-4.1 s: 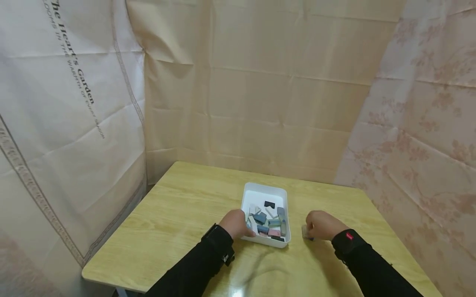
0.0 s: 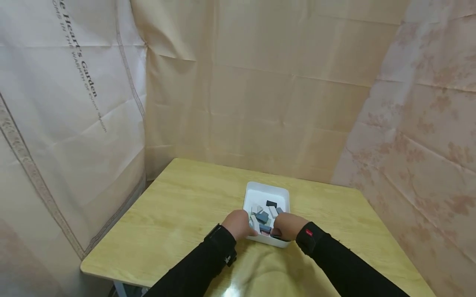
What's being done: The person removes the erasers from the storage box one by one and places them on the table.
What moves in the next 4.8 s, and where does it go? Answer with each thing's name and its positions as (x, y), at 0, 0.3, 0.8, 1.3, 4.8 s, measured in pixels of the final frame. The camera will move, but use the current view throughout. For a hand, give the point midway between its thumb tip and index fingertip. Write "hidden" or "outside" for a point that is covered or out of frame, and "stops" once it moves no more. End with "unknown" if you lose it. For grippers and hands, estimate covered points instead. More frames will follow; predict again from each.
right hand: (278, 232) (288, 222) (328, 233) unknown

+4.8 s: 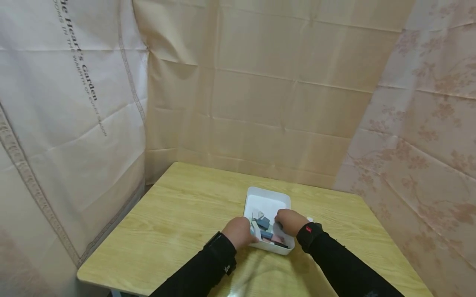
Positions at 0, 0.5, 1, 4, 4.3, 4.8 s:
grey-blue eraser: (279, 224) (330, 225) hidden hidden (330, 234) hidden
right hand: (280, 225) (329, 226) (302, 216) (312, 227) (269, 233) unknown

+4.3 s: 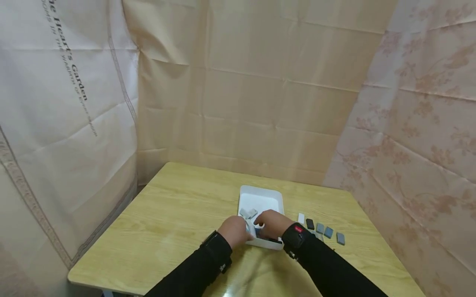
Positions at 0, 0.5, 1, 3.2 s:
left hand: (248, 237) (250, 236) (258, 228) unknown

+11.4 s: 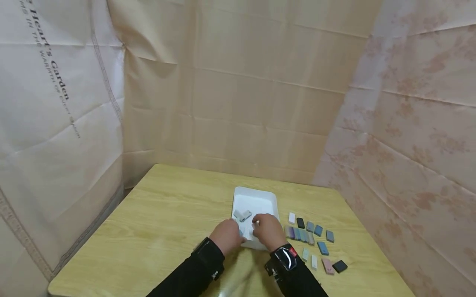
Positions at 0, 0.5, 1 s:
long white eraser: (254, 224) (292, 250) hidden
right hand: (258, 228) (292, 244) unknown

